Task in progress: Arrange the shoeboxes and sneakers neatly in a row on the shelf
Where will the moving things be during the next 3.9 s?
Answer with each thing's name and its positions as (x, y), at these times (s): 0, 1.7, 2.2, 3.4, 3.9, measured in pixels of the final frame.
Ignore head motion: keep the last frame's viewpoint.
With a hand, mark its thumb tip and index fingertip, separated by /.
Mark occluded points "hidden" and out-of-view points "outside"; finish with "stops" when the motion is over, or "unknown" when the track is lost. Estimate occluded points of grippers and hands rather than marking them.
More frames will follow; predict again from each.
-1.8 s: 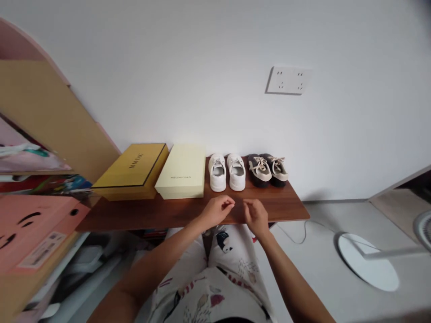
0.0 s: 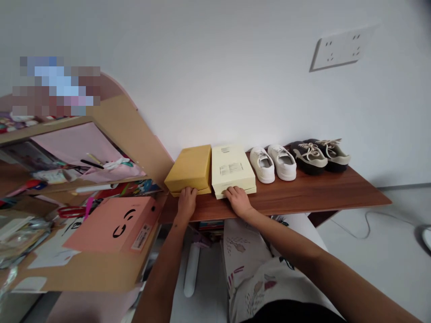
black sneaker with beige laces: (331, 155) (331, 155) (331, 155) (338, 148) (341, 149)
left hand: (193, 196)/(196, 196) (262, 172)/(262, 174) (264, 172)/(261, 168) unknown
right hand: (228, 195)/(224, 195) (304, 169)/(304, 168) (299, 168)/(303, 166) (348, 157)/(356, 158) (358, 158)/(355, 155)

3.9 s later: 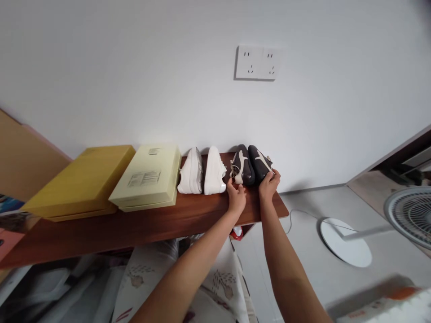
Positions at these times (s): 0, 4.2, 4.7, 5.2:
mustard yellow shoebox: (81, 182) (64, 185) (83, 181) (75, 189)
black sneaker with beige laces: (261, 164) (253, 168) stops
right hand: (272, 174)/(272, 171) (42, 201)/(93, 181) (71, 199)/(93, 187) (60, 204)/(90, 208)

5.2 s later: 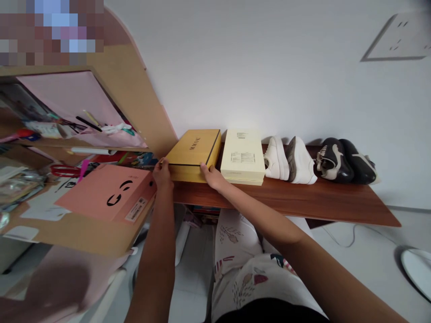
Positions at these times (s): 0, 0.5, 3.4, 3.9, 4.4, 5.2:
pale cream shoebox: (242, 156) (242, 156) (246, 153) (252, 152) (239, 153) (239, 155)
left hand: (166, 159)/(164, 159) (172, 162)/(170, 161) (231, 169)/(227, 161) (232, 173)/(235, 173) (224, 164)/(221, 163) (224, 164)/(220, 164)
right hand: (200, 162)/(205, 171) (206, 164)/(209, 168) (260, 157)/(258, 148) (277, 160)/(270, 152) (265, 166)/(254, 166) (258, 170)/(251, 170)

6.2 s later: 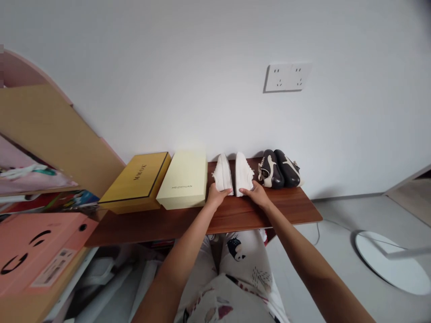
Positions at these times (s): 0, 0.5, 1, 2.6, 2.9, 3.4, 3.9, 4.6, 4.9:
mustard yellow shoebox: (137, 181) (137, 181) (137, 181) (137, 181) (137, 181) (137, 181) (137, 181) (137, 182) (112, 177)
black sneaker with beige laces: (271, 170) (271, 170) (271, 170) (262, 167) (260, 166) (260, 167) (261, 172) stops
black sneaker with beige laces: (288, 169) (288, 169) (288, 169) (284, 163) (280, 164) (277, 164) (280, 171) stops
right hand: (240, 190)/(244, 185) (243, 192)/(246, 183) (238, 193)/(238, 183) (281, 180)/(285, 175) (279, 181)/(281, 176) (278, 183)/(278, 175) (246, 204)/(247, 200) (187, 191)/(193, 198) (174, 193)/(185, 189)

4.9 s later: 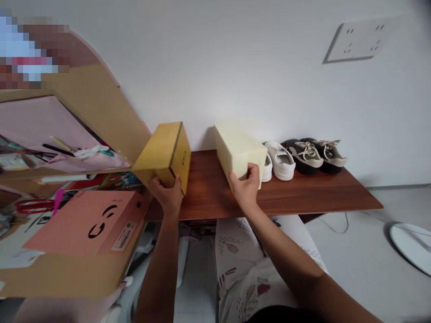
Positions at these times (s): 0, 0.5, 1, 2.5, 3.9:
mustard yellow shoebox: (164, 157) (180, 166) (184, 164) stops
pale cream shoebox: (239, 154) (231, 164) stops
black sneaker with beige laces: (328, 155) (328, 155) (328, 155) (328, 155) (335, 148)
left hand: (178, 177)/(166, 177) (195, 196)/(194, 196) (187, 188)/(190, 189) (272, 183)/(262, 175) unknown
right hand: (231, 172)/(240, 169) (223, 192)/(219, 191) (222, 191)/(220, 190) (326, 178)/(330, 171) (351, 158)/(346, 157)

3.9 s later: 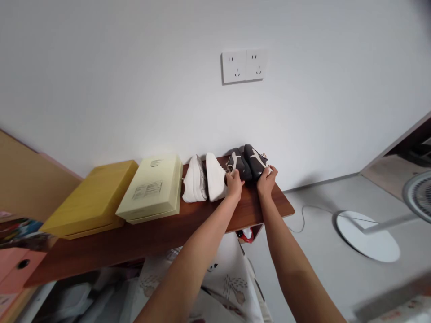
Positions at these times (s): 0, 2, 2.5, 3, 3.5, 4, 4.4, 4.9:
mustard yellow shoebox: (93, 198) (85, 205) (97, 203) (62, 212) (67, 212) (98, 201) (83, 209) (90, 203)
black sneaker with beige laces: (257, 161) (236, 171) stops
right hand: (268, 170)/(269, 168) (85, 224)/(116, 206) (97, 218)/(123, 213) (93, 231)/(107, 216) (48, 234)/(95, 214) unknown

